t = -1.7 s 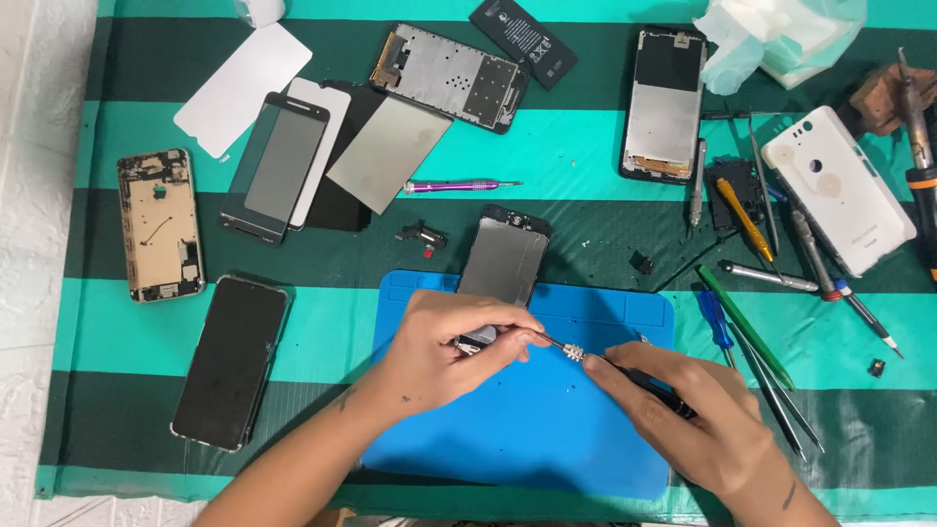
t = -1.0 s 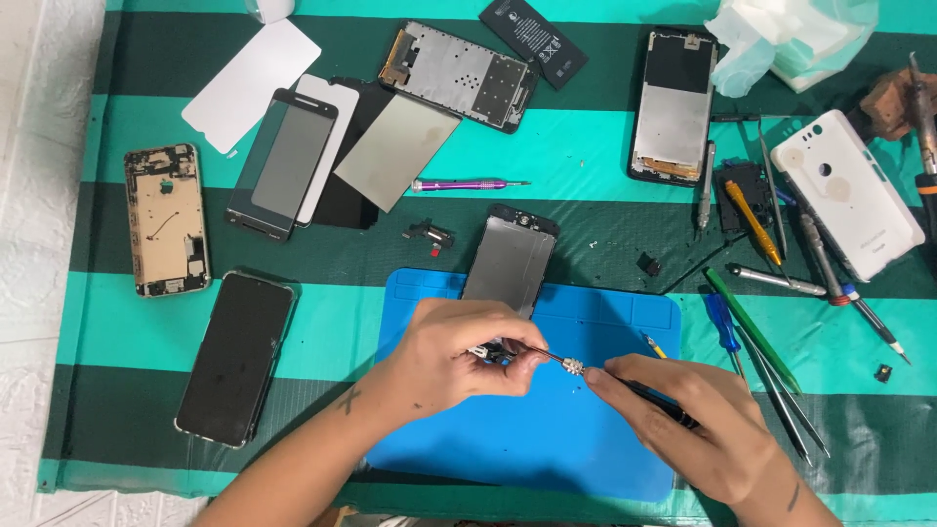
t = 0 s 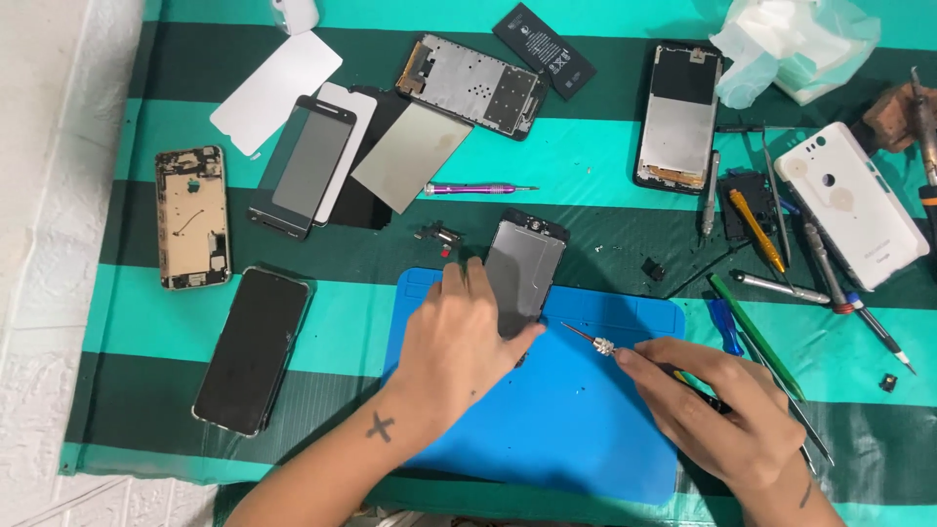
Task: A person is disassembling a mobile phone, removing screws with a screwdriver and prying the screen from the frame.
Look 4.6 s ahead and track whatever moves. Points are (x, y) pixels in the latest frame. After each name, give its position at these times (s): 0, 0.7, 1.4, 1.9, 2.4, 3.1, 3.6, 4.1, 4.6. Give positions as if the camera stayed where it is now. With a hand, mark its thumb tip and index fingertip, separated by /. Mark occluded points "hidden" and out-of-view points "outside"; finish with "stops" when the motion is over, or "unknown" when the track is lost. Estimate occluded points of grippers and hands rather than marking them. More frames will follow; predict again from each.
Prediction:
phone screen assembly with metal backplate: (520, 278) (525, 251) (523, 256) (519, 256) (521, 256) (518, 256) (513, 256) (493, 262) (488, 259)
black precision screwdriver with silver chuck: (647, 365) (636, 378) (616, 389) (615, 390) (613, 391) (613, 391) (618, 395) (623, 403) (624, 403)
left hand: (543, 333)/(469, 261) (532, 325)/(515, 217) (526, 339)/(521, 222) (523, 344)/(508, 218) (526, 342)/(516, 219) (525, 341)/(509, 213) (526, 342)/(508, 213) (513, 353)/(513, 253) (513, 350)/(507, 297)
right hand: (640, 377)/(622, 357) (632, 405)/(621, 375) (603, 407)/(595, 378) (601, 405)/(595, 379) (600, 409)/(592, 380) (598, 409)/(593, 378) (607, 411)/(598, 384) (608, 424)/(601, 404) (607, 421)/(608, 391)

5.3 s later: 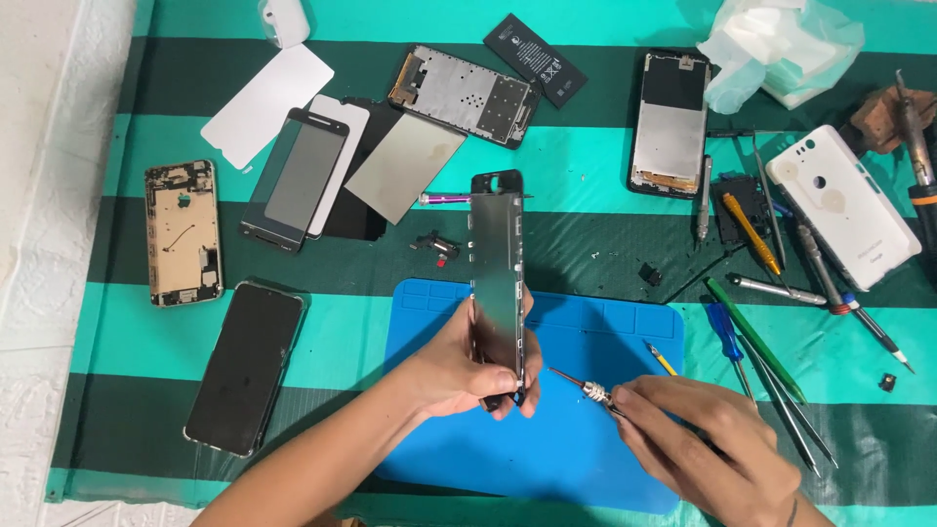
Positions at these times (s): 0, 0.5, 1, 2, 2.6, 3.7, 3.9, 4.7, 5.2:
phone screen assembly with metal backplate: (498, 284) (482, 278) (483, 275) (484, 271) (480, 268) (484, 275) stops
black precision screwdriver with silver chuck: (635, 413) (618, 418) (604, 415) (606, 410) (605, 401) (608, 403) (608, 404) (609, 403) (622, 400)
left hand: (514, 380)/(525, 321) (521, 372)/(508, 343) (527, 366)/(507, 353) (528, 358)/(517, 338) (526, 350)/(526, 343) (531, 350)/(540, 339) (532, 350)/(537, 329) (532, 351)/(538, 336) (538, 366)/(532, 348)
right hand: (617, 422)/(619, 399) (605, 437)/(596, 402) (587, 438)/(577, 398) (600, 433)/(578, 398) (604, 434)/(575, 393) (601, 421)/(578, 392) (600, 420)/(577, 395) (595, 417)/(574, 395) (611, 415)/(588, 402)

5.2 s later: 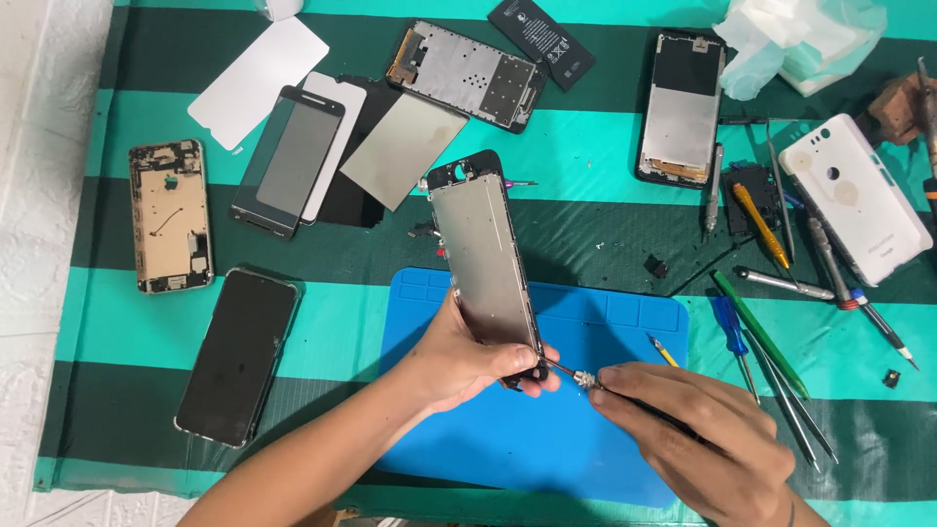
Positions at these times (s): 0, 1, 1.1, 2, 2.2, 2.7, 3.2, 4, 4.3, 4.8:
phone screen assembly with metal backplate: (486, 265) (501, 266) (503, 266) (496, 263) (500, 263) (503, 267) stops
left hand: (540, 360)/(534, 341) (549, 357)/(542, 331) (546, 357)/(543, 329) (544, 352)/(538, 332) (544, 356)/(539, 328) (545, 361)/(543, 342) (546, 355)/(542, 325) (543, 355)/(543, 327) (544, 356)/(546, 325) (548, 361)/(548, 338)
right hand: (618, 413)/(594, 400) (638, 426)/(604, 393) (641, 425)/(606, 394) (617, 423)/(594, 393) (634, 422)/(596, 395) (634, 422)/(601, 396) (631, 438)/(599, 400) (616, 431)/(590, 397) (613, 429)/(589, 401) (625, 452)/(595, 401)

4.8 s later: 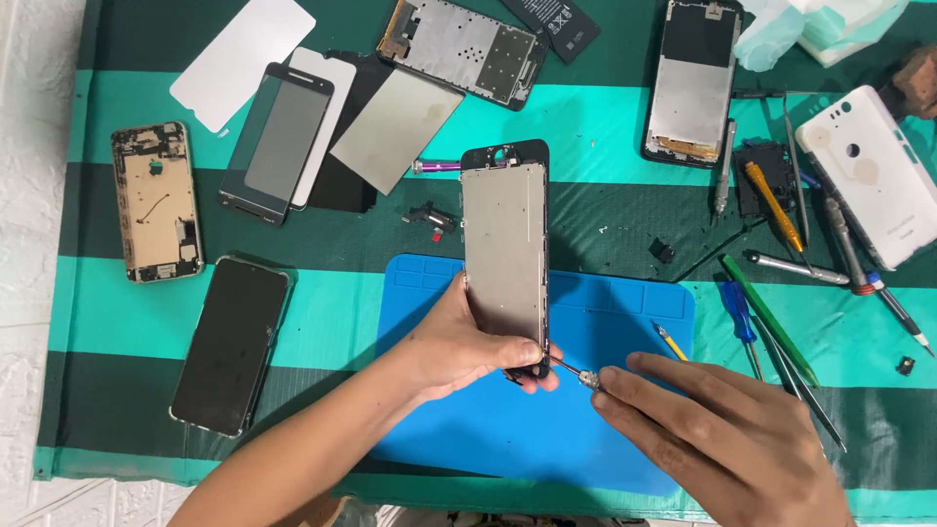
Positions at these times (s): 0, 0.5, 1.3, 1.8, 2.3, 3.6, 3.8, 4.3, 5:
phone screen assembly with metal backplate: (507, 256) (517, 264) (515, 263) (516, 265) (516, 265) (518, 261) (515, 259) (524, 264) (530, 279)
black precision screwdriver with silver chuck: (631, 403) (635, 402) (633, 404) (634, 404) (635, 402) (628, 395) (631, 391) (654, 410) (651, 423)
left hand: (546, 353)/(547, 328) (548, 361)/(550, 338) (554, 363)/(550, 352) (556, 364)/(547, 348) (556, 362)/(548, 347) (550, 356)/(563, 318) (551, 353)/(560, 314) (554, 357)/(565, 314) (559, 379)/(573, 346)
right hand: (626, 449)/(595, 396) (624, 438)/(612, 368) (609, 441)/(636, 388) (611, 440)/(636, 388) (604, 440)/(630, 382) (632, 412)/(609, 368) (612, 413)/(609, 357) (641, 404)/(604, 387) (644, 437)/(622, 395)

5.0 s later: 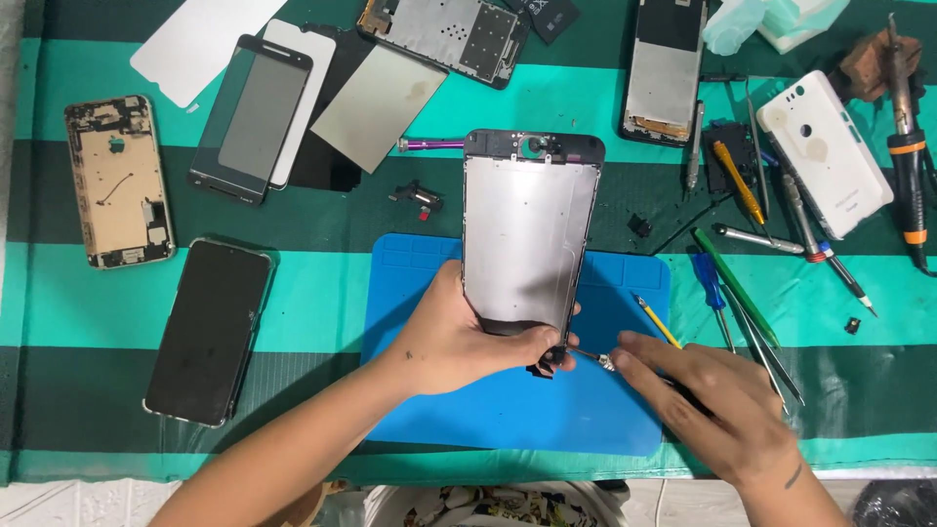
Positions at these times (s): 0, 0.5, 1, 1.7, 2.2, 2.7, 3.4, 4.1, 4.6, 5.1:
phone screen assembly with metal backplate: (527, 246) (517, 243) (516, 247) (520, 249) (519, 250) (529, 251) (524, 249) (531, 260) (532, 259) (515, 232)
black precision screwdriver with silver chuck: (644, 378) (646, 379) (638, 385) (641, 381) (634, 383) (638, 379) (659, 380) (654, 401) (651, 393) (707, 359)
left hand: (559, 339)/(569, 310) (558, 336)/(571, 300) (555, 343)/(566, 307) (561, 342)/(569, 303) (560, 344)/(564, 312) (563, 343)/(573, 302) (561, 334)/(570, 302) (563, 354)/(568, 314) (568, 348)/(572, 310) (552, 309)/(559, 299)
right hand: (637, 391)/(616, 353) (630, 397)/(623, 364) (606, 403)/(628, 362) (619, 402)/(623, 362) (603, 402)/(614, 359) (608, 388)/(617, 351) (650, 384)/(617, 353) (649, 420)/(618, 377) (620, 411)/(612, 354) (688, 367)/(661, 344)

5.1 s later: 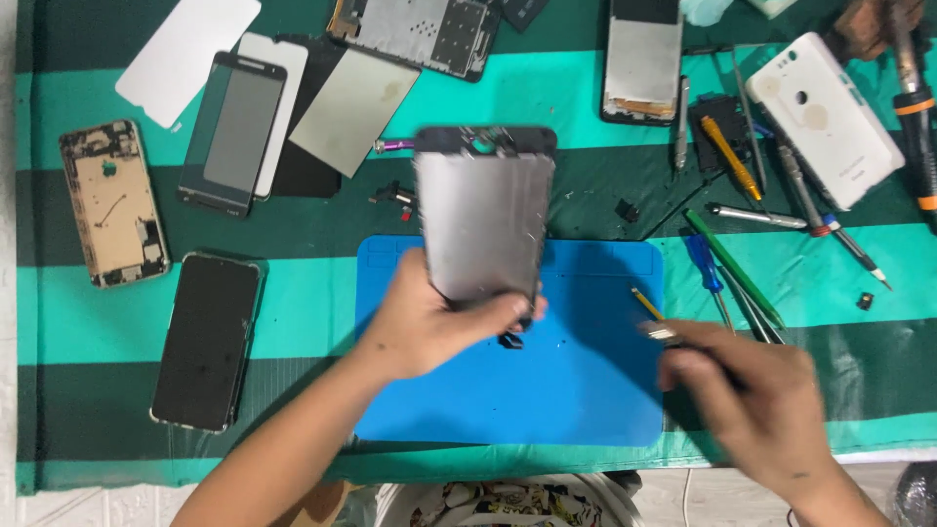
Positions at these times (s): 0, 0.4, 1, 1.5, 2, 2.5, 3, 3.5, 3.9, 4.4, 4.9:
phone screen assembly with metal backplate: (485, 227) (436, 249) (490, 320) stops
black precision screwdriver with silver chuck: (697, 346) (749, 373) (728, 385) (715, 372) (716, 368) (702, 236) (783, 171) (678, 239) (639, 300) (640, 318) (633, 325)
left hand: (522, 304)/(532, 293) (431, 300)/(406, 256) (442, 350)/(434, 317) (385, 304)/(380, 283) (389, 294)/(380, 300) (517, 242)/(517, 242) (512, 249)/(504, 233) (503, 251)/(500, 228) (503, 270)/(497, 247) (508, 299)/(491, 261) (508, 299)/(491, 277)
right hand: (677, 355)/(650, 332) (742, 375)/(736, 352) (713, 375)/(711, 359) (702, 366)/(705, 348) (700, 365)/(704, 348) (693, 243)/(685, 228) (766, 183)/(760, 158) (656, 250)/(654, 231) (613, 310)/(616, 289) (607, 328)/(613, 304) (598, 340)/(606, 308)

